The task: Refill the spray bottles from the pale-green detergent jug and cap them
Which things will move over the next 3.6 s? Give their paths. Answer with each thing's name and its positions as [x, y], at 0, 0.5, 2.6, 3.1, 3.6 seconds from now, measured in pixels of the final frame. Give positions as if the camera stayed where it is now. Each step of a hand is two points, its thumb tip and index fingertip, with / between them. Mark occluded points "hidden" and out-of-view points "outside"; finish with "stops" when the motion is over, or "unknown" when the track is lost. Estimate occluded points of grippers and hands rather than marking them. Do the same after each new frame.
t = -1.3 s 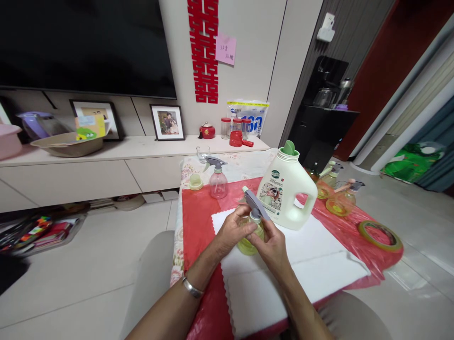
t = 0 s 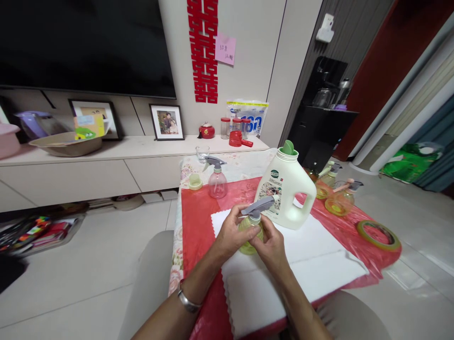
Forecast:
yellow spray bottle: [249, 237] [252, 237] hidden [346, 213] [346, 213]
left hand: [258, 226]/[253, 209] [254, 222]/[254, 213] [249, 233]/[250, 227] [247, 237]/[252, 227] [223, 191]/[208, 178]

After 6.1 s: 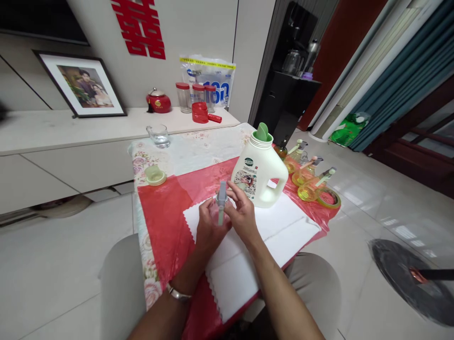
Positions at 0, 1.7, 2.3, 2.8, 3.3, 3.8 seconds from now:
grey spray head with green trigger: [222, 196] [224, 200] [325, 168] [290, 193] [285, 197] hidden
right hand: [222, 202]/[226, 182] [215, 208]/[215, 195] [291, 174]/[303, 156] [289, 194]/[295, 192] [289, 184]/[290, 182] [275, 174]/[274, 172]

